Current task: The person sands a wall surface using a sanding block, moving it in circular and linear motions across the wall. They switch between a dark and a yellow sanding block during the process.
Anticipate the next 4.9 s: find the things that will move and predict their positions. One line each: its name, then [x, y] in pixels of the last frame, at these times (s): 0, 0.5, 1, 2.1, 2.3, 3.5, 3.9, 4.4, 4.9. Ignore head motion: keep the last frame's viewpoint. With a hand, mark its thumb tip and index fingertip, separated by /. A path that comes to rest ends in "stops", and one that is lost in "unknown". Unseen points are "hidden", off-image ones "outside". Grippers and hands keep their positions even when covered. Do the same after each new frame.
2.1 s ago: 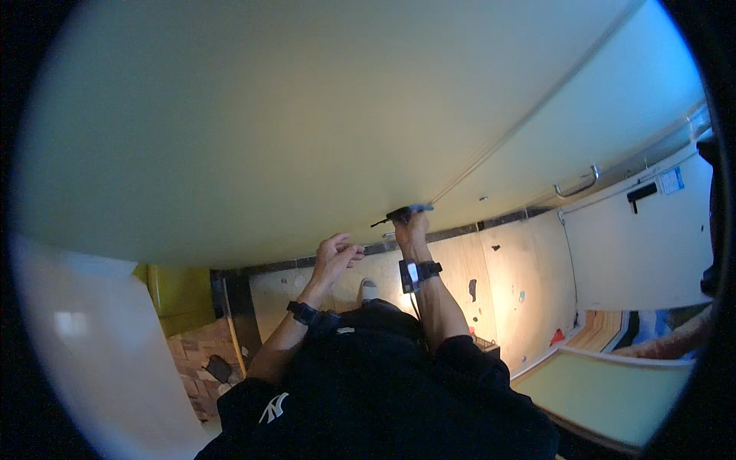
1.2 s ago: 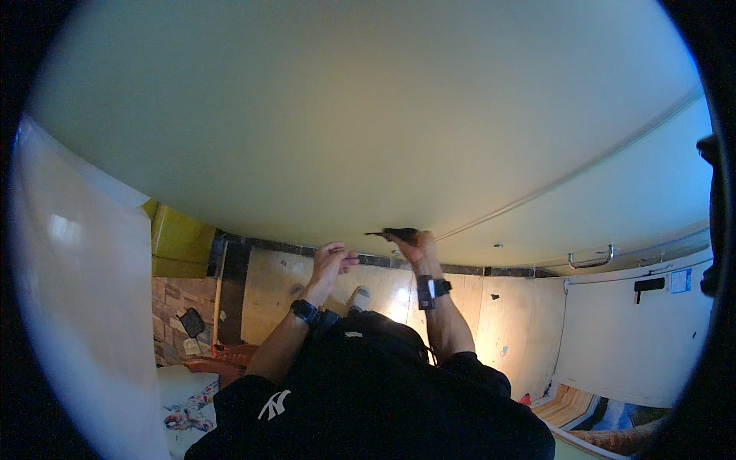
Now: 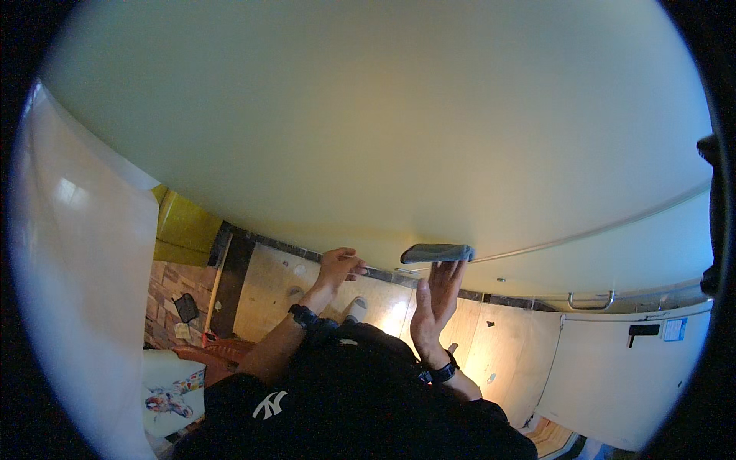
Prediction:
dark grey folded cloth pad: [438, 253] [431, 233] [426, 235] [396, 233] [391, 245] [323, 190] [331, 221] [286, 186] [278, 185]
left hand: [356, 256]/[354, 252] [374, 261]/[375, 257] [367, 265]/[369, 262] [321, 270]/[324, 268] [312, 277]/[316, 274] [325, 270]/[326, 265] [316, 282]/[314, 275] [323, 276]/[322, 270] [323, 265]/[322, 258]
right hand: [425, 276]/[468, 251] [412, 253]/[399, 236] [419, 258]/[401, 240] [395, 254]/[383, 240] [396, 258]/[384, 249] [330, 218]/[310, 199] [343, 234]/[329, 222] [298, 205]/[280, 192] [291, 205]/[272, 189]

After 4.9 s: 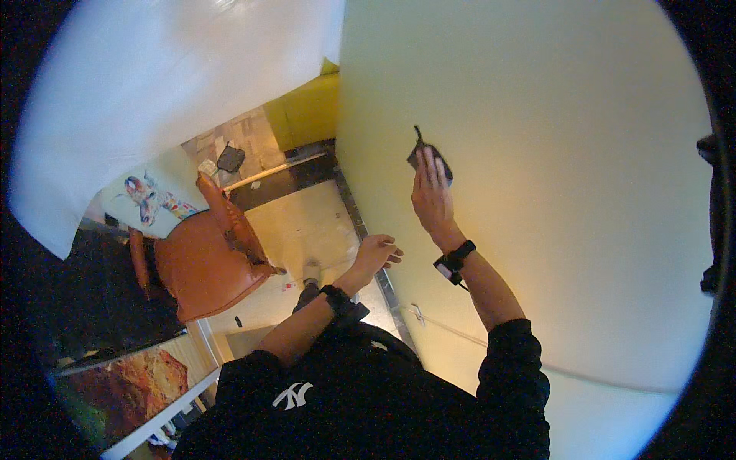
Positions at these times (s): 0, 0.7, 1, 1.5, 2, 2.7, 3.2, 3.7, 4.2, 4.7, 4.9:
dark grey folded cloth pad: [430, 163] [441, 184] [422, 151] [407, 222] [409, 196] [417, 154] [394, 131] [400, 186] [396, 106] [393, 143] [390, 144]
left hand: [393, 245]/[395, 241] [402, 240]/[402, 237] [401, 224]/[401, 222] [362, 198]/[363, 197] [381, 189]/[382, 188] [361, 168]/[361, 169] [331, 167]/[333, 166] [319, 167]/[322, 168] [358, 158]/[360, 158] [386, 143]/[395, 146] [401, 145]/[404, 143]
right hand: [423, 185]/[423, 161] [435, 205]/[436, 187] [421, 175]/[416, 150] [410, 237]/[406, 216] [409, 211]/[407, 190] [415, 173]/[412, 152] [393, 149]/[392, 134] [401, 202]/[396, 186] [393, 122]/[389, 99] [384, 162]/[386, 148] [392, 143]/[390, 131]

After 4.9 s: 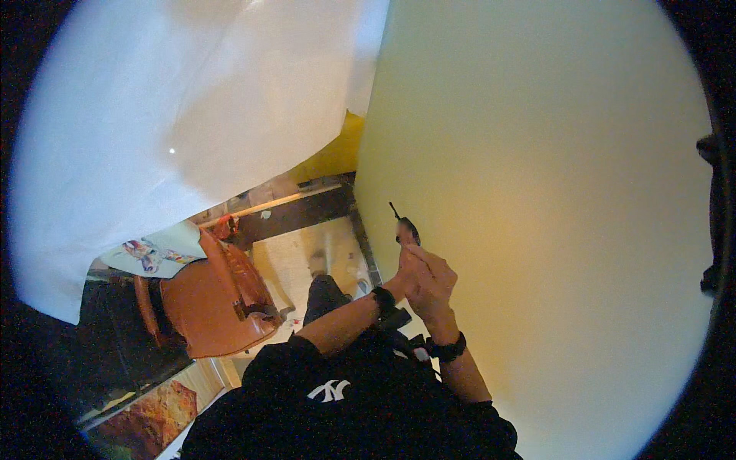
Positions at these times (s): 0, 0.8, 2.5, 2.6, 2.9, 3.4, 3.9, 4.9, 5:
dark grey folded cloth pad: [408, 231] [403, 233] [389, 146] [391, 142] [437, 107] [381, 190] [413, 184] [419, 123] [431, 111]
left hand: [421, 238]/[425, 228] [419, 245]/[413, 233] [392, 164]/[383, 152] [396, 160]/[387, 146] [442, 137]/[432, 105] [388, 194]/[380, 184] [418, 215]/[416, 185] [430, 146]/[422, 119] [440, 137]/[432, 106]
right hand: [411, 266]/[410, 253] [436, 275]/[425, 272] [421, 278]/[411, 275] [421, 278]/[410, 275] [417, 275]/[406, 272] [412, 275]/[402, 270] [413, 277]/[402, 277] [420, 260]/[421, 241] [428, 261]/[432, 239]

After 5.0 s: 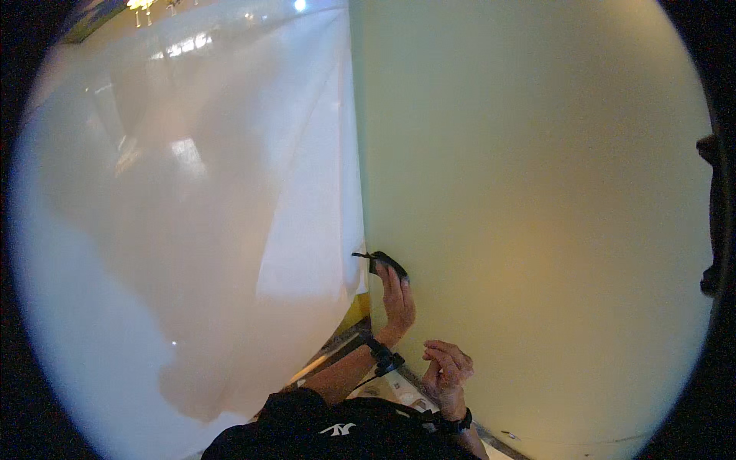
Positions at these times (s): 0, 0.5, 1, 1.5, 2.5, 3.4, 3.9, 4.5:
dark grey folded cloth pad: [389, 266] [441, 67] [603, 42] [511, 70] [532, 238] [439, 182] [437, 201] [467, 237]
left hand: [403, 280]/[388, 261] [469, 103]/[457, 62] [631, 89]/[636, 64] [553, 104]/[542, 81] [544, 264]/[552, 247] [464, 199]/[453, 185] [451, 209]/[448, 202] [482, 234]/[478, 238]
right hand: [431, 360]/[425, 350] [489, 344]/[482, 338] [564, 278]/[563, 260] [545, 288]/[542, 280] [536, 315]/[537, 300] [510, 295]/[503, 288] [480, 289]/[472, 283] [458, 294]/[457, 278]

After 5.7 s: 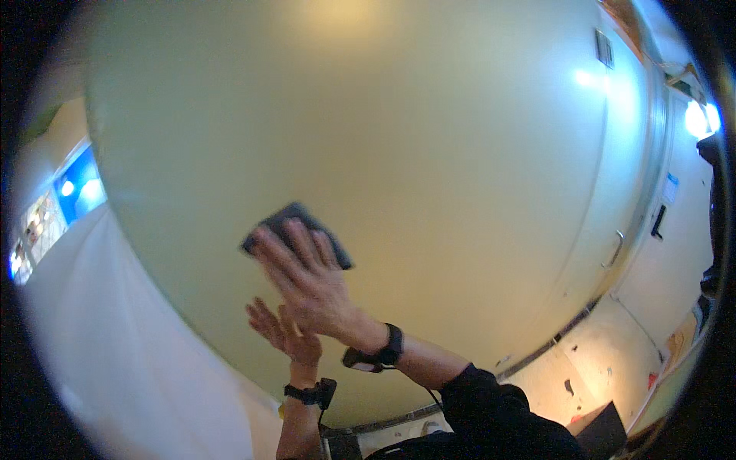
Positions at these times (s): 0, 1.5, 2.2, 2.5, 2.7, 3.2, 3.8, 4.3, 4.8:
dark grey folded cloth pad: [297, 238] [359, 280] [368, 297] [500, 273] [424, 310] [492, 271] [546, 233] [546, 214] [519, 201]
left hand: [296, 316]/[274, 299] [308, 330]/[302, 319] [323, 337]/[316, 328] [334, 335]/[330, 329] [330, 339]/[325, 328] [330, 341]/[325, 330] [449, 298]/[446, 295] [457, 294]/[450, 287] [474, 297]/[471, 285]
right hand: [288, 285]/[265, 248] [349, 300]/[342, 271] [346, 315]/[346, 292] [481, 281]/[499, 260] [398, 323]/[411, 302] [457, 287]/[478, 259] [523, 245]/[539, 219] [522, 222]/[535, 193] [495, 223]/[506, 187]

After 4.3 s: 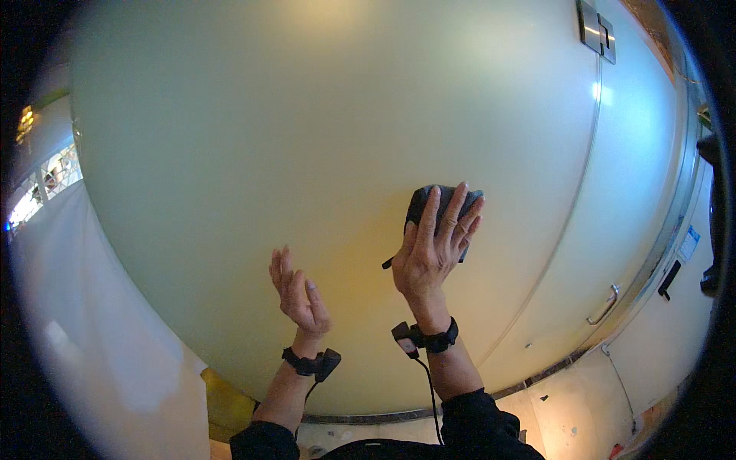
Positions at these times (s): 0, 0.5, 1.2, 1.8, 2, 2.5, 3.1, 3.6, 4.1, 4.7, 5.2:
dark grey folded cloth pad: [442, 219] [378, 192] [521, 200] [498, 303] [521, 256] [521, 238] [304, 269] [495, 261] [468, 294] [467, 291] [451, 333]
left hand: [308, 281]/[306, 273] [320, 290]/[315, 275] [345, 304]/[346, 298] [348, 296]/[348, 292] [352, 295]/[353, 292] [363, 293]/[364, 287] [278, 312]/[265, 291] [330, 311]/[332, 307] [336, 310]/[337, 304] [316, 316]/[319, 311] [333, 320]/[336, 312]
right hand: [405, 221]/[422, 188] [342, 212]/[342, 170] [508, 202]/[527, 172] [488, 305]/[510, 288] [505, 258]/[526, 238] [506, 240]/[527, 218] [273, 303]/[260, 270] [481, 265]/[502, 242] [453, 296]/[476, 280] [449, 297]/[468, 278] [443, 332]/[469, 325]

